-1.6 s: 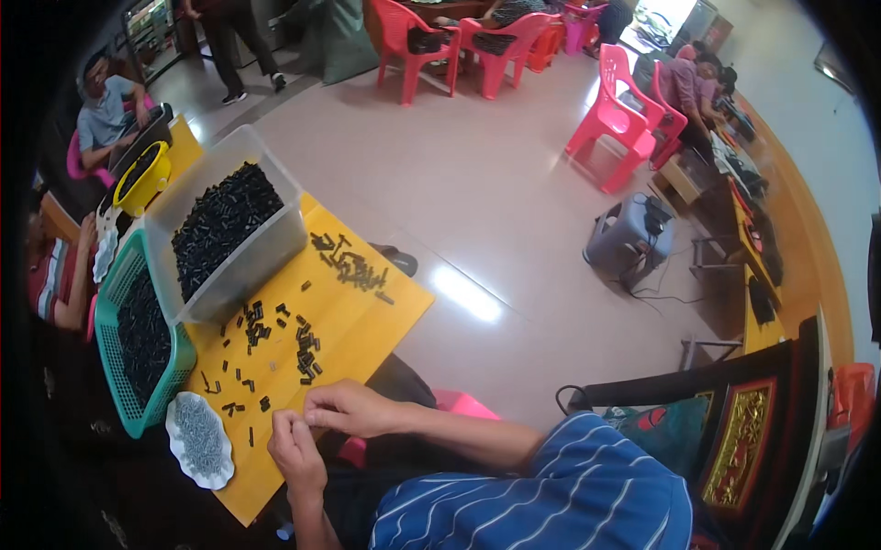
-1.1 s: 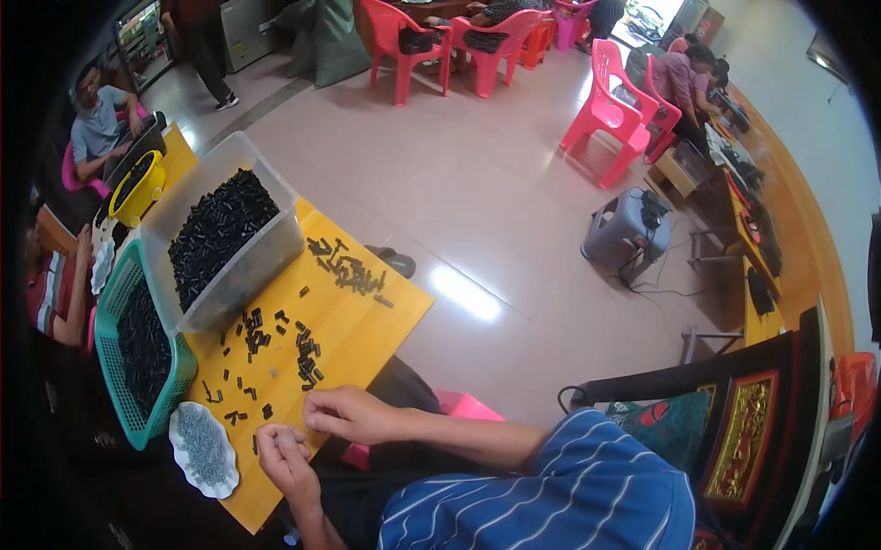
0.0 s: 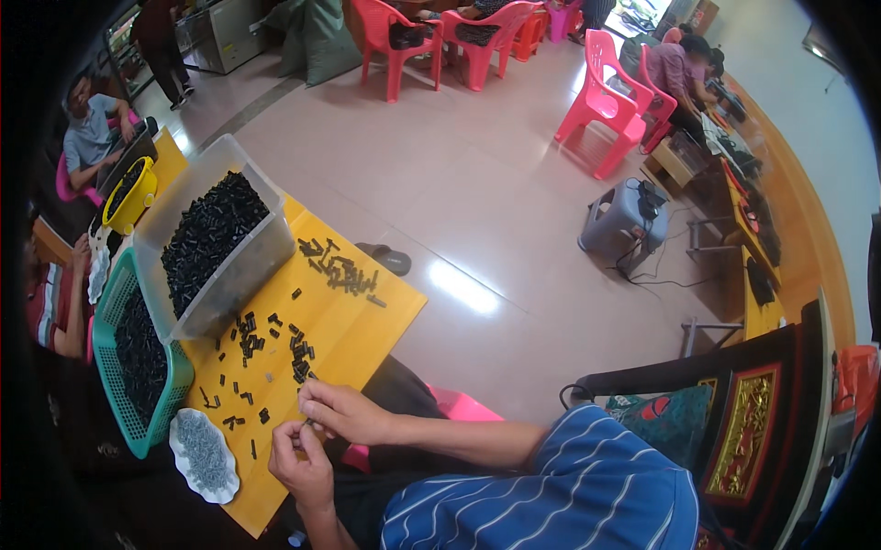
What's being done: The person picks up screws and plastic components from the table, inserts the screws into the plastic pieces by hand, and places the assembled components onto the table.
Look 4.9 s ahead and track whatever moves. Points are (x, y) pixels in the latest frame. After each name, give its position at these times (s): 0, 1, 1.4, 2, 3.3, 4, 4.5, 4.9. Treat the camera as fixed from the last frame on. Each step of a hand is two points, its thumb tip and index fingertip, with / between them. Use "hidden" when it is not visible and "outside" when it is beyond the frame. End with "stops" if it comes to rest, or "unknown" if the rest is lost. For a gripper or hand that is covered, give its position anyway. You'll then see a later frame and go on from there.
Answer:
black plastic sleeve: hidden hidden (317, 397) (315, 388) (316, 375) (322, 364) (323, 367) (317, 377)
left hand: (301, 425)/(301, 425) (277, 425)/(278, 423) (286, 404)/(281, 405) (245, 429)/(237, 421) (309, 394)/(303, 385) (300, 420)/(292, 412) (240, 399)/(234, 390) (247, 393)/(244, 389)
right hand: (305, 400)/(311, 409) (312, 399)/(318, 412) (316, 382)/(314, 391) (319, 378)/(313, 379) (322, 374)/(313, 368) (327, 360)/(317, 357) (328, 359)/(316, 364) (323, 371)/(312, 371)

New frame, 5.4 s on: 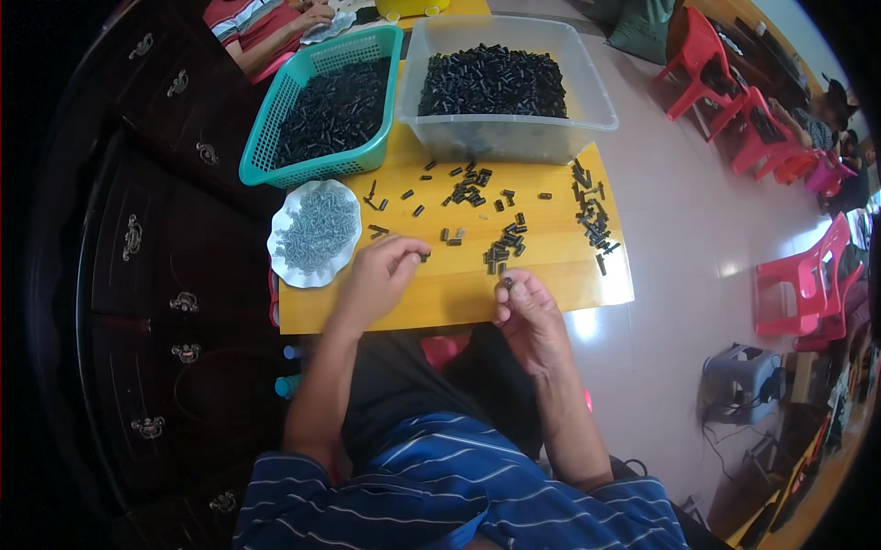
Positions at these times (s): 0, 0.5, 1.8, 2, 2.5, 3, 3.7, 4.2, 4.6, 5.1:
black plastic sleeve: (507, 283) (479, 295) (474, 297) (467, 297) (469, 304) (466, 307) (462, 310) hidden hidden hidden
thin black plastic pin: (424, 254) (447, 283) (469, 287) hidden hidden hidden hidden hidden hidden hidden
left hand: (413, 257)/(421, 241) (440, 283)/(443, 275) (459, 302)/(465, 255) (465, 299)/(474, 262) (469, 308)/(471, 289) (471, 306)/(475, 289) (441, 297)/(448, 284) (374, 209)/(377, 193) (465, 225)/(466, 217) (477, 213)/(478, 210)
right hand: (519, 282)/(508, 273) (489, 296)/(481, 286) (486, 295)/(474, 290) (482, 295)/(469, 290) (481, 296)/(469, 302) (485, 295)/(471, 302) (467, 304)/(456, 309) (460, 310)/(455, 308) (452, 315)/(449, 312) (450, 316)/(447, 308)

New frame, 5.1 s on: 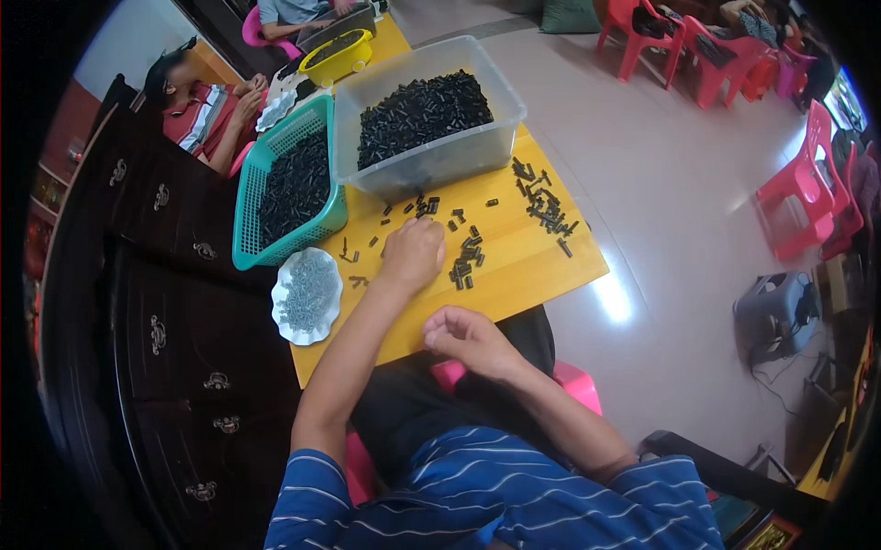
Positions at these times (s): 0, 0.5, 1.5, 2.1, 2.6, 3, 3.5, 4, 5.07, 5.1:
black plastic sleeve: hidden hidden (451, 302) (448, 306) (443, 312) (440, 314) (442, 311) (442, 312) (436, 319) (435, 318)
thin black plastic pin: (385, 221) (385, 221) (385, 221) (385, 221) (385, 221) (385, 221) (385, 220) (418, 287) (429, 317) (429, 318)
left hand: (437, 239)/(437, 236) (444, 225)/(449, 221) (444, 304)/(449, 292) (421, 306)/(421, 295) (431, 313)/(434, 303) (393, 269)/(391, 258) (384, 221)/(382, 218) (408, 287)/(411, 279) (419, 314)/(422, 312) (419, 314)/(422, 311)
right hand: (430, 337)/(426, 331) (429, 332)/(426, 329) (459, 289)/(450, 297) (456, 300)/(450, 298) (450, 309)/(443, 301) (449, 311)/(441, 306) (450, 310)/(443, 305) (449, 308)/(443, 303) (442, 321)/(442, 313) (442, 321)/(442, 313)

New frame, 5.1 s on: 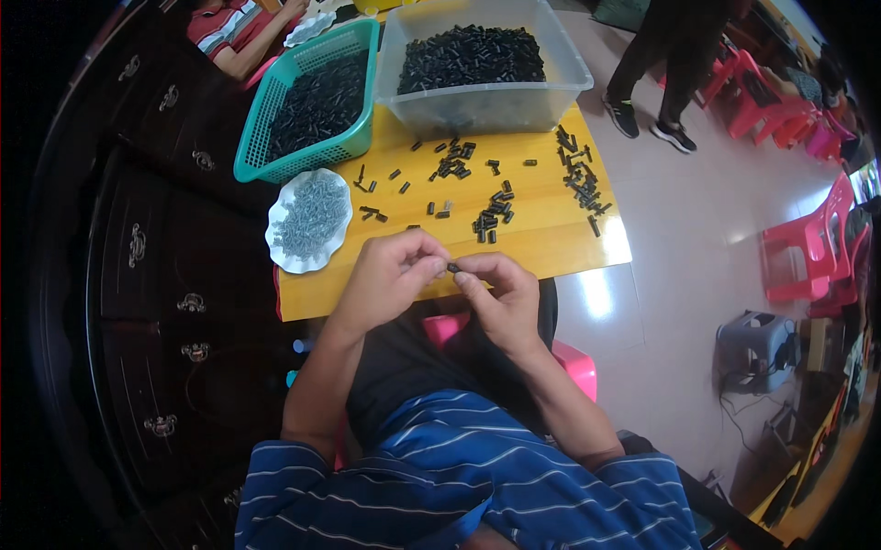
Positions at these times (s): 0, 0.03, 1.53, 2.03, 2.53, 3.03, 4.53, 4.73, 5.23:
black plastic sleeve: (456, 268) (455, 267) (457, 268) (454, 258) (452, 249) (431, 262) hidden hidden hidden
left hand: (438, 260)/(442, 258) (439, 259)/(443, 257) (455, 275)/(463, 241) (446, 274)/(455, 252) (453, 255)/(465, 232) (427, 272)/(441, 247) (328, 144)/(332, 125) (308, 127)/(309, 107) (391, 244)/(392, 231)
right hand: (461, 272)/(462, 264) (462, 272)/(463, 263) (468, 263)/(455, 260) (455, 258)/(442, 266) (461, 240)/(452, 255) (440, 261)/(432, 271) (457, 268)/(446, 266) stops

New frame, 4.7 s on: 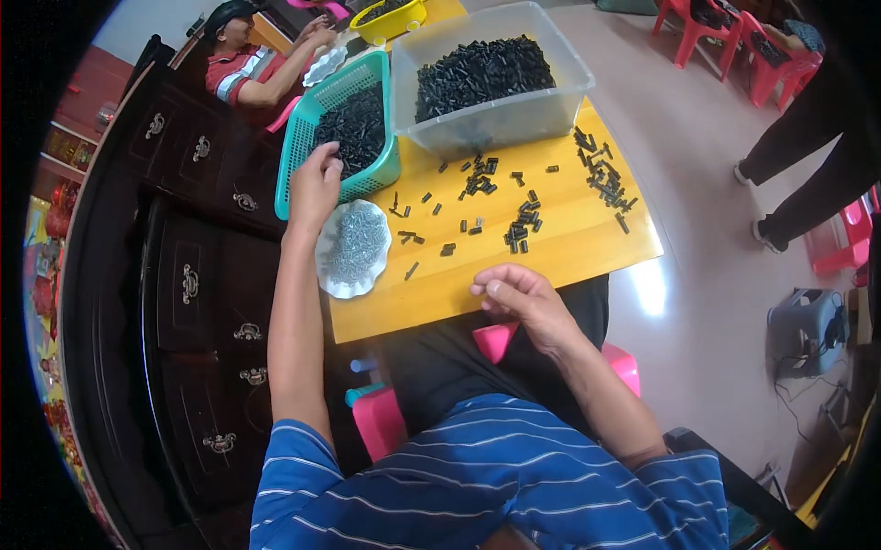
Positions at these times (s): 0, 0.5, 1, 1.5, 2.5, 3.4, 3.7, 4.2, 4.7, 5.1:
black plastic sleeve: hidden hidden hidden hidden (501, 260) (497, 273) stops
left hand: (339, 161)/(337, 143) (432, 261)/(431, 249) (444, 257)/(443, 248) (477, 256)/(476, 246) (507, 265)/(502, 251) (487, 269)/(489, 254) (477, 228)/(477, 220) (486, 225)/(483, 215) (489, 216)/(488, 215) (492, 213)/(489, 208)
right hand: (491, 281)/(482, 278) (491, 278)/(482, 276) (491, 279)/(482, 276) (467, 332)/(460, 340) (473, 354)/(477, 367) (506, 262)/(502, 267) stops

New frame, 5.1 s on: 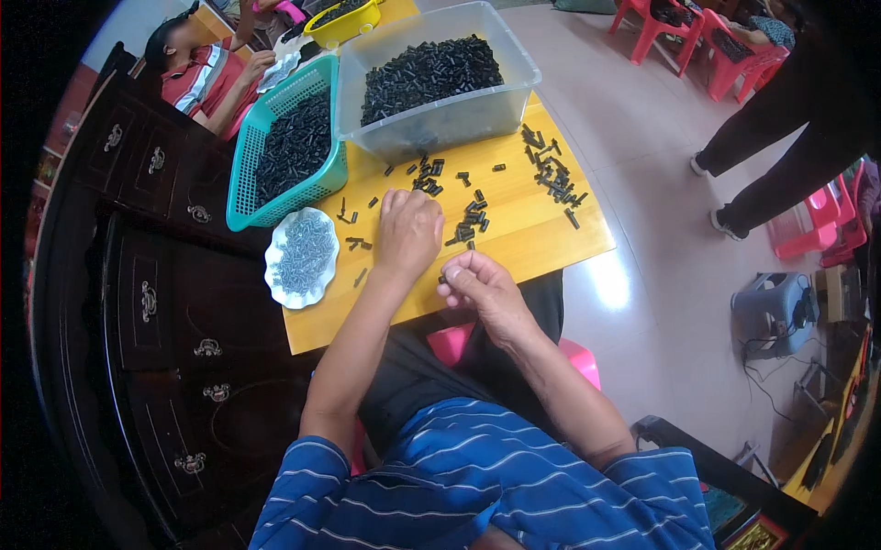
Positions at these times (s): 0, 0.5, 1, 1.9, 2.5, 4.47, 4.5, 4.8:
left hand: (439, 215)/(436, 211) (421, 264)/(422, 258) (429, 272)/(431, 264) (420, 273)/(416, 259) (431, 271)/(430, 257) (455, 188)/(459, 181) (455, 188)/(459, 181) (450, 190)/(449, 187)

